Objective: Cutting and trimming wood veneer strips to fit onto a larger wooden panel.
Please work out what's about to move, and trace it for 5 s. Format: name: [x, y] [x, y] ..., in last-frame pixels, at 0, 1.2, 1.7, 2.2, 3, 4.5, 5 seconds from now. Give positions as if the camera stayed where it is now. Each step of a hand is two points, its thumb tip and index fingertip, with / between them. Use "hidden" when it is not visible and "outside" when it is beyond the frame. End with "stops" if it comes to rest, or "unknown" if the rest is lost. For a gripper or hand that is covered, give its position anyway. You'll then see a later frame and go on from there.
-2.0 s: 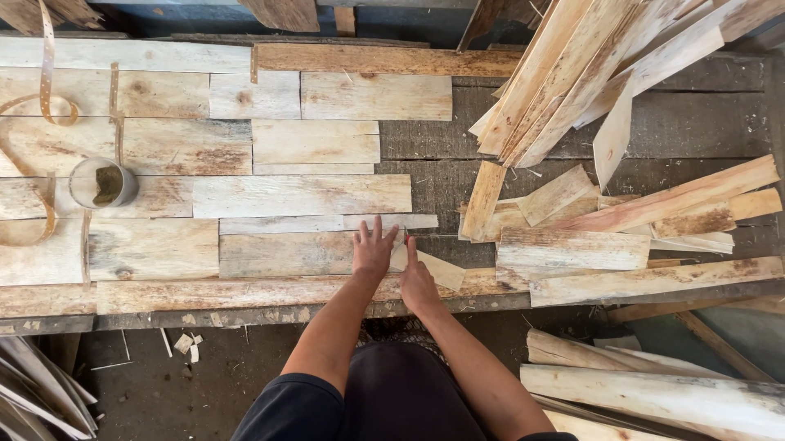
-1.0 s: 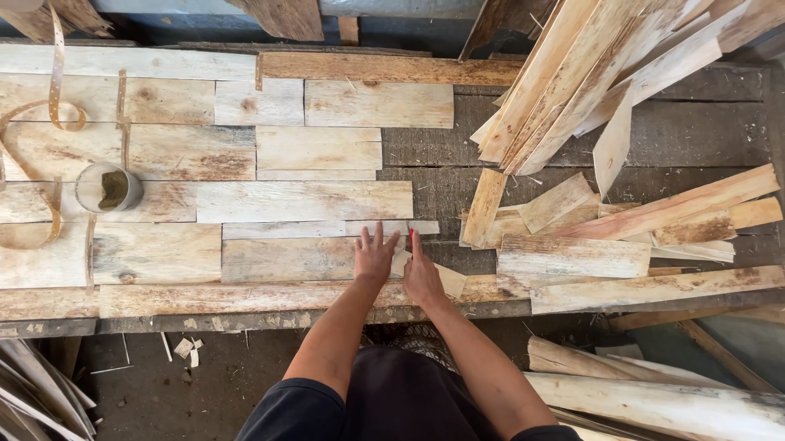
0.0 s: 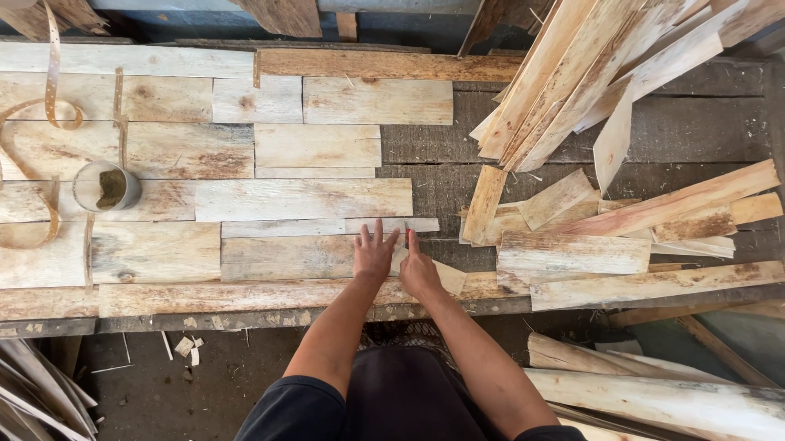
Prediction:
red utility knife: [408, 234] [410, 232] [411, 232] [411, 230] [409, 231] [428, 246] [438, 212]
right hand: [404, 260]/[418, 230] [408, 256]/[421, 227] [408, 254]/[422, 225] [406, 254]/[420, 225] [405, 255]/[417, 226] [428, 264]/[434, 257] [430, 229]/[441, 228]

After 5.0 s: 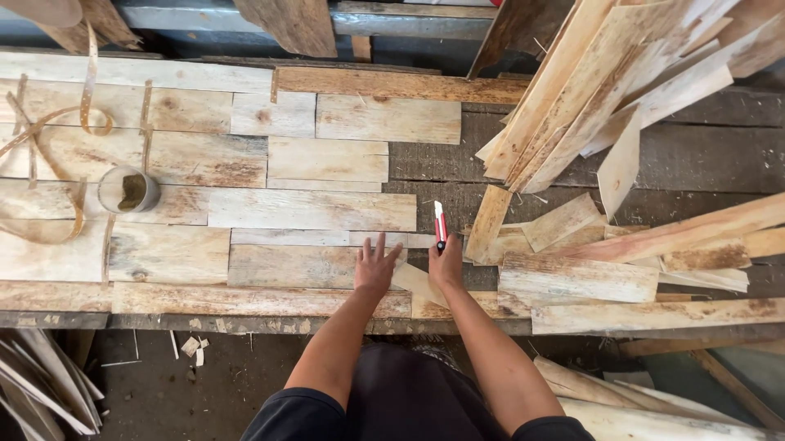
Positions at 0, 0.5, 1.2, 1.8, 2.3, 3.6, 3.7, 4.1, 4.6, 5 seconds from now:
red utility knife: [440, 228] [451, 226] [435, 258] [462, 261] [474, 270] [433, 278] [435, 275] [435, 274] [442, 263] [457, 246]
short pale tan veneer strip: [420, 282] [420, 282] [429, 286] [416, 294] [417, 297] [413, 286] [415, 282] [414, 281] [417, 275] [438, 247]
left hand: [390, 266]/[400, 243] [391, 264]/[400, 241] [387, 259]/[392, 250] [381, 293]/[373, 289] [379, 292]/[373, 289] [382, 305]/[388, 291] [383, 301]/[389, 290] [373, 298]/[377, 290] [373, 300]/[373, 298] [372, 299]/[363, 293]
right hand: [431, 245]/[442, 244] [443, 244]/[449, 241] [433, 276]/[436, 272] [451, 279]/[459, 281] [465, 284]/[474, 285] [433, 292]/[444, 278] [435, 291]/[445, 277] [436, 289]/[446, 274] [439, 281]/[448, 277] [456, 258]/[464, 254]

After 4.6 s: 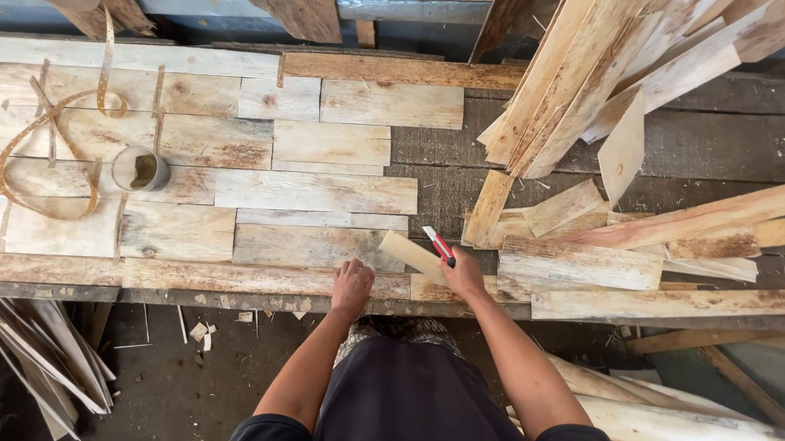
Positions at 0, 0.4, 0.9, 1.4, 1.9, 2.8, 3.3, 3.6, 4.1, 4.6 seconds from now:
red utility knife: [440, 246] [455, 228] [422, 251] [408, 243] [399, 248] [401, 242] [401, 244] [414, 243] [416, 250] [413, 255]
short pale tan veneer strip: [415, 256] [436, 227] [443, 237] [436, 238] stops
left hand: [371, 280]/[371, 279] [370, 279]/[361, 273] [357, 273]/[354, 264] [299, 259]/[290, 240] [296, 264]/[285, 237] [296, 266]/[281, 234] [296, 268]/[283, 235] [298, 269]/[283, 236] [305, 271]/[330, 240] [365, 281]/[377, 254]
right hand: [437, 264]/[447, 261] [453, 240]/[462, 236] [425, 263]/[432, 259] [405, 261]/[414, 257] [396, 264]/[406, 255] [395, 258]/[407, 258] [396, 261]/[407, 259] [406, 257]/[414, 254] [408, 262]/[425, 253] [409, 268]/[427, 247]

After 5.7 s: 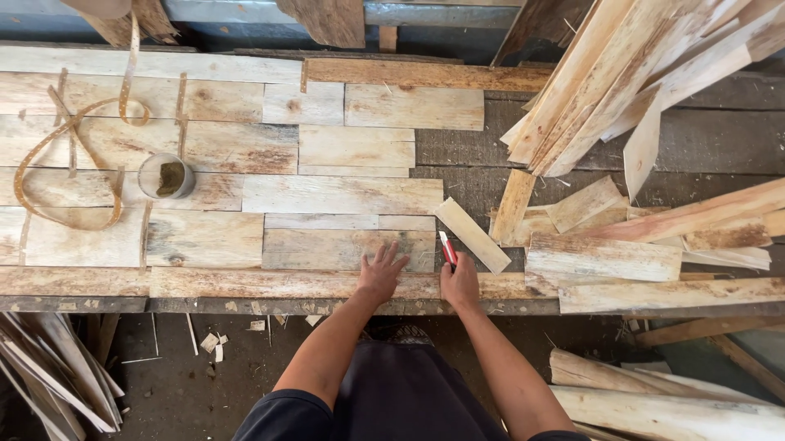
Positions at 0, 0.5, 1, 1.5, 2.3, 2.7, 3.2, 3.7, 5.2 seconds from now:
red utility knife: [449, 251] [451, 253] [449, 261] [449, 261] [449, 261] [449, 261] [444, 243] [424, 222] [374, 206]
left hand: [397, 281]/[407, 253] [374, 276]/[376, 255] [332, 266]/[331, 256] [271, 242]/[272, 241] [211, 239]/[212, 228] [254, 231]/[254, 211] [320, 234]/[319, 206] [319, 232]/[316, 202] [310, 235]/[288, 199]
right hand: [445, 261]/[455, 251] [451, 267]/[462, 249] [412, 258]/[415, 249] [349, 239]/[353, 234] [273, 232]/[276, 223] [317, 227]/[324, 210] [441, 263]/[460, 246] [426, 236]/[435, 221] [383, 224]/[389, 201]

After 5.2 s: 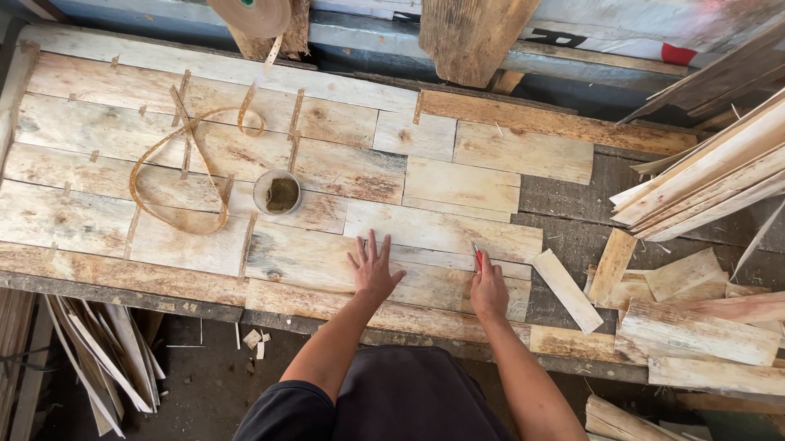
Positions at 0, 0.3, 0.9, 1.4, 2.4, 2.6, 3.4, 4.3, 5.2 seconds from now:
red utility knife: [478, 258] [479, 258] [481, 256] [478, 258] [415, 254] [393, 250] [367, 244] stops
left hand: [404, 274]/[386, 235] [404, 273]/[387, 234] [405, 273]/[388, 232] [394, 271]/[379, 231] [351, 234]/[363, 221] stops
right hand: [478, 273]/[487, 251] [479, 274]/[487, 251] [480, 272]/[488, 250] [477, 270]/[485, 250] [416, 262]/[418, 247] [397, 257]/[396, 245] [371, 246]/[367, 239] stops

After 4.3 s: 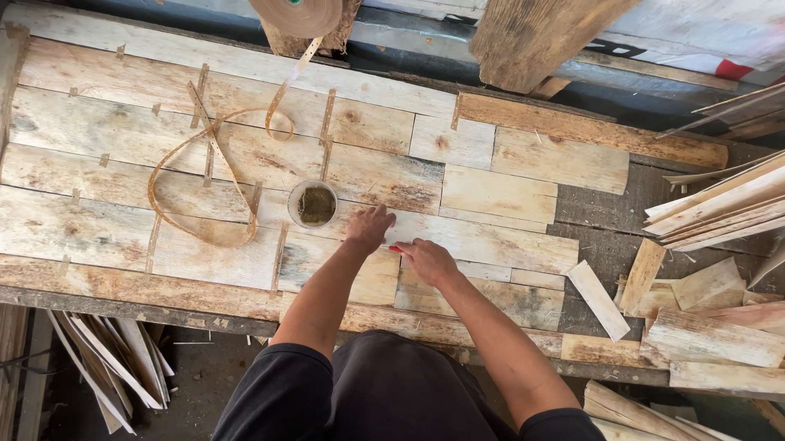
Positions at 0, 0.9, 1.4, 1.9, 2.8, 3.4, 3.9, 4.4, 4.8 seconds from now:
red utility knife: [394, 249] [394, 249] [392, 248] [392, 249] [392, 249] [397, 249] [398, 249] [404, 251] [411, 252]
right hand: [405, 252]/[397, 244] [404, 253]/[397, 245] [402, 251]/[394, 243] [404, 253]/[394, 244] [408, 252]/[395, 244] [416, 253]/[400, 243] [418, 253]/[402, 245] [420, 254]/[409, 246] [429, 258]/[415, 248]

